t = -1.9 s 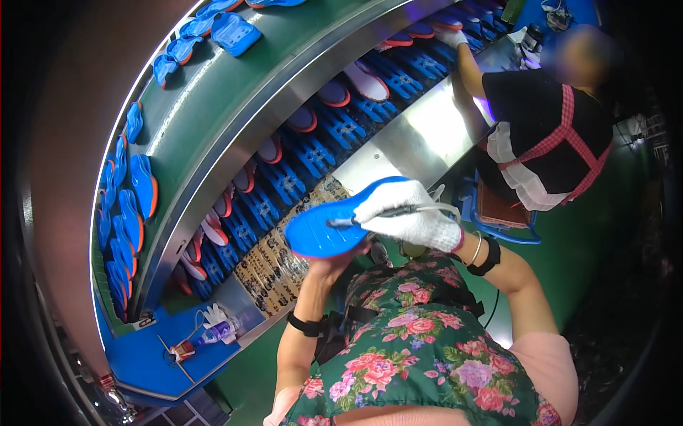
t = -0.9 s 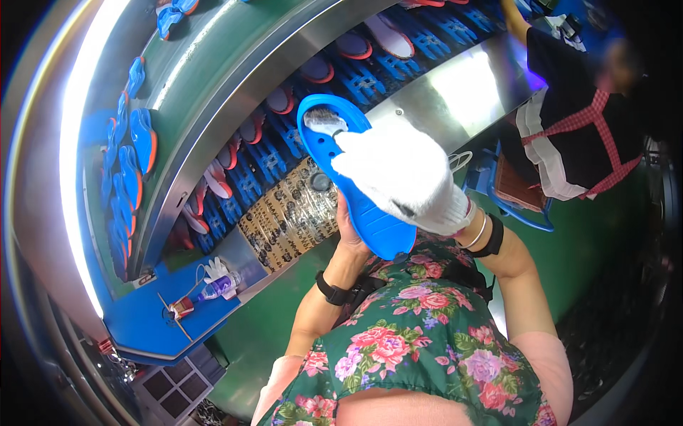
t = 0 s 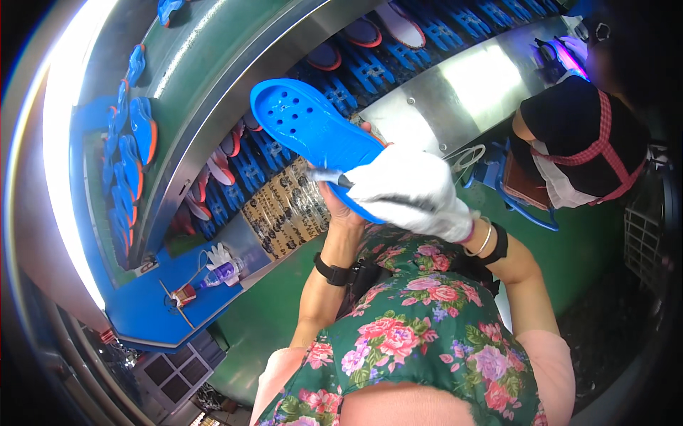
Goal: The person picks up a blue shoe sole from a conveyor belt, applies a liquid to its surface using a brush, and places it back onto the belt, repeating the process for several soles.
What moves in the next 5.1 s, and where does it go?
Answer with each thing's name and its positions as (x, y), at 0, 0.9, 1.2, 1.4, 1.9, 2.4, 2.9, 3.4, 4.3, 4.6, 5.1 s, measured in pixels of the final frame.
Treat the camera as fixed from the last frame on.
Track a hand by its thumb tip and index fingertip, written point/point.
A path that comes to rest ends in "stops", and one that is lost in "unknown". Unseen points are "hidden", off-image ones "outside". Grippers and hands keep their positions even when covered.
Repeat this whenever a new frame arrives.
glue brush with black handle and tube: (354, 183) (368, 208) (363, 204) (369, 225) (364, 217) (359, 206) (381, 150) (368, 237) (386, 169) (407, 158) (431, 152)
blue shoe sole with orange edge: (326, 144) (311, 137) (309, 131) (306, 128) (342, 123) (324, 114) (345, 133) (324, 144) (167, 96) (159, 94) (159, 94)
left hand: (301, 163)/(350, 125) (284, 156)/(350, 120) (272, 153)/(343, 114) (268, 146)/(343, 111) (294, 125)/(367, 119) (268, 128)/(360, 106) (309, 140)/(361, 126) (294, 154)/(348, 134) (151, 137)/(176, 88) (199, 30)/(215, 21) outside/(225, 5)
right hand: (370, 201)/(361, 191) (382, 227)/(369, 221) (380, 225)/(369, 218) (381, 235)/(375, 230) (387, 235)/(376, 232) (373, 224)/(367, 220) (394, 159)/(389, 151) (392, 246)/(379, 240) (397, 171)/(390, 161) (412, 161)/(408, 152) (432, 155)/(428, 144)

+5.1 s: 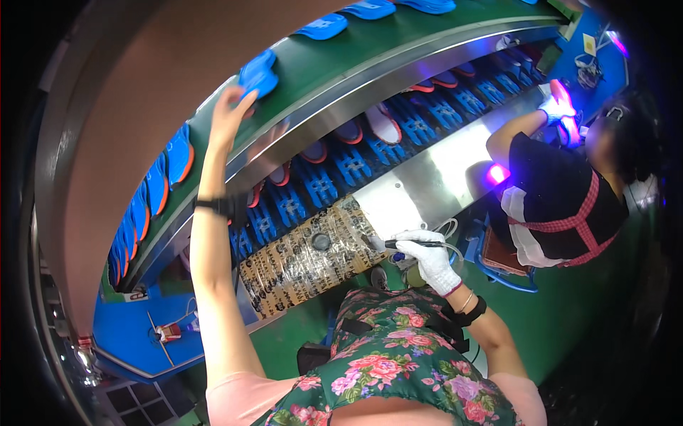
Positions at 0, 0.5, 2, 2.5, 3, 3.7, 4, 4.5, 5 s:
glue brush with black handle and tube: (399, 244) (395, 236) (352, 234) (343, 258) (349, 288) (355, 270) (358, 276) (358, 280) (382, 243)
blue shoe sole with orange edge: (257, 76) (282, 211) (339, 245) (333, 240) (322, 245) (311, 234) (320, 227) (352, 222) (351, 219)
left hand: (253, 90)/(247, 96) (276, 218)/(293, 204) (300, 244)/(333, 216) (293, 243)/(333, 220) (281, 246)/(344, 244) (275, 236)/(326, 221) (277, 218)/(333, 207) (310, 196)/(359, 202) (325, 198)/(366, 203)
right hand: (400, 246)/(397, 237) (404, 240)/(403, 229) (359, 259)/(351, 245) (357, 279)/(346, 273) (358, 300)/(351, 294) (364, 289)/(356, 282) (368, 295)/(360, 289) (374, 299)/(363, 294) (390, 253)/(384, 245)

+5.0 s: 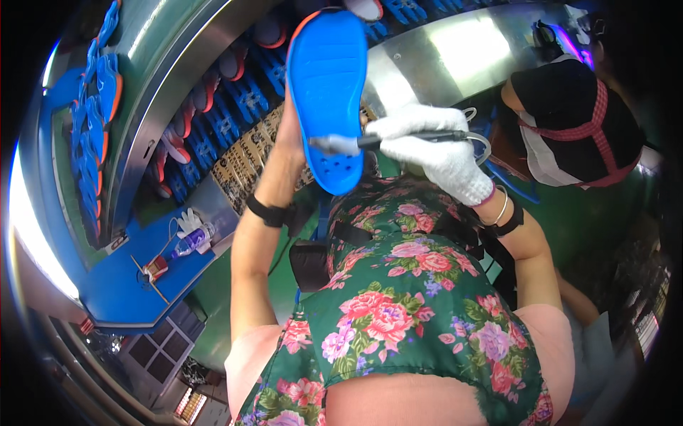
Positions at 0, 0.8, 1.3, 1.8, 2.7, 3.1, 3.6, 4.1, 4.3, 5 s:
glue brush with black handle and tube: (374, 140) (388, 109) (356, 66) (354, 115) (355, 157) (350, 178) (354, 155) (352, 152) (347, 192) (348, 161)
blue shoe sole with orange edge: (329, 103) (343, 96) (357, 108) (331, 94) (318, 80) (310, 78) (321, 76) (357, 81) (358, 89) (343, 87)
left hand: (292, 79)/(349, 82) (289, 129)/(360, 93) (331, 121)/(374, 105) (291, 113)/(353, 79) (279, 95)/(355, 55) (264, 94)/(341, 53) (255, 94)/(366, 73) (293, 75)/(367, 80) (301, 79)/(367, 86) (286, 76)/(353, 79)
right hand: (384, 154)/(377, 143) (404, 117)/(398, 99) (380, 111)/(363, 93) (376, 133)/(366, 115) (370, 184)/(358, 177) (368, 198)/(359, 192) (372, 167)/(368, 157) (377, 175)/(364, 169) (378, 212)/(358, 208) (371, 186)/(360, 177)

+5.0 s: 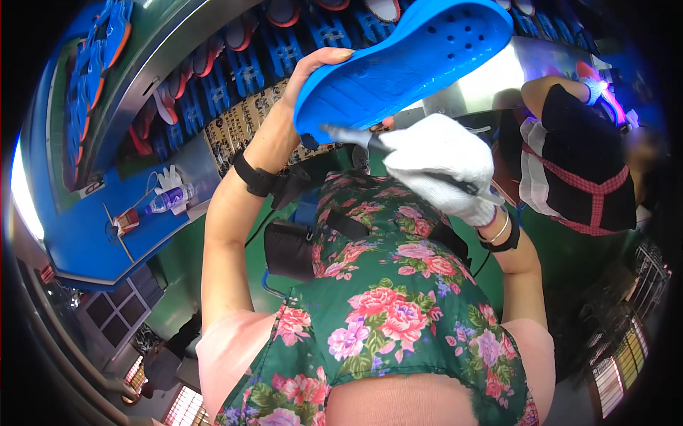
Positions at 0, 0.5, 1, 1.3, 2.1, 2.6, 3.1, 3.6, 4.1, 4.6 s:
glue brush with black handle and tube: (379, 144) (361, 159) (404, 50) (396, 94) (388, 117) (404, 116) (428, 127) (418, 106) (410, 18) (365, 85)
blue shoe sole with orange edge: (397, 72) (371, 53) (346, 57) (292, 64) hidden hidden outside stops
blue shoe sole with orange edge: hidden hidden hidden hidden hidden hidden outside (344, 85) (373, 102) (351, 96)
left hand: (333, 45)/(395, 68) (314, 43)/(388, 56) (309, 60)/(373, 54) (234, 93)/(319, 56) (126, 45)/(138, 29) unknown
right hand: (394, 174)/(389, 162) (375, 175)/(373, 161) (418, 69)/(414, 49) (409, 108)/(406, 90) (394, 123)/(393, 112) (408, 123)/(404, 112) (435, 136)/(434, 127) (430, 124)/(430, 99) (417, 79)/(412, 44) (383, 133)/(366, 113)

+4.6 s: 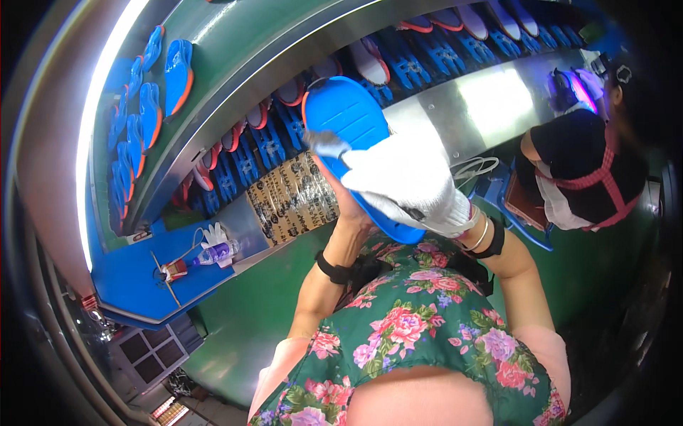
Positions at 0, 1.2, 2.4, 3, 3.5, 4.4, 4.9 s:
glue brush with black handle and tube: (352, 158) (380, 181) (389, 224) (419, 154) (428, 158) (391, 139) (401, 136)
blue shoe sole with orange edge: (357, 160) (330, 145) (377, 143) (388, 155) (390, 142) (378, 136) (354, 122)
left hand: (311, 161)/(355, 130) (284, 157)/(356, 134) (320, 107)/(385, 114) (372, 148)/(394, 142) (356, 165)/(396, 137) (353, 152)/(398, 130) (326, 135)/(380, 106)
right hand: (371, 188)/(354, 177) (392, 208)/(384, 197) (407, 233)/(397, 229) (428, 166)/(425, 157) (438, 174)/(437, 166) (405, 173)/(400, 156) (408, 165)/(402, 150)

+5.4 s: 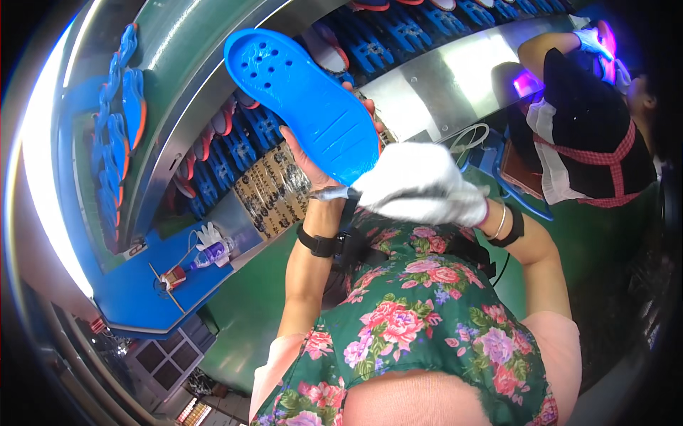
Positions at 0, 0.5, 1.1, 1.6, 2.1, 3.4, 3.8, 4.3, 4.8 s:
glue brush with black handle and tube: (361, 194) (376, 188) (387, 195) (406, 71) (406, 140) (409, 151) (421, 123) (332, 101) (339, 99)
blue shoe sole with orange edge: (306, 106) (347, 99) (370, 101) (364, 100) (269, 124) (136, 91) stops
blue shoe sole with orange edge: hidden hidden hidden hidden hidden (211, 36) (290, 130) (342, 145) (348, 151)
left hand: (276, 128)/(348, 85) (286, 122)/(371, 86) (305, 106)/(390, 95) (321, 109)/(385, 98) (223, 183)/(295, 106) (212, 76)/(198, 83) (287, 142)/(306, 113) (282, 151)/(339, 112) (285, 160)/(345, 113)
right hand: (376, 196)/(367, 190) (396, 202)/(391, 196) (405, 207)/(400, 201) (421, 86)/(413, 70) (414, 155)/(415, 149) (414, 154)/(411, 146) (428, 130)/(427, 118) (366, 133)/(349, 108) (364, 146)/(346, 127)

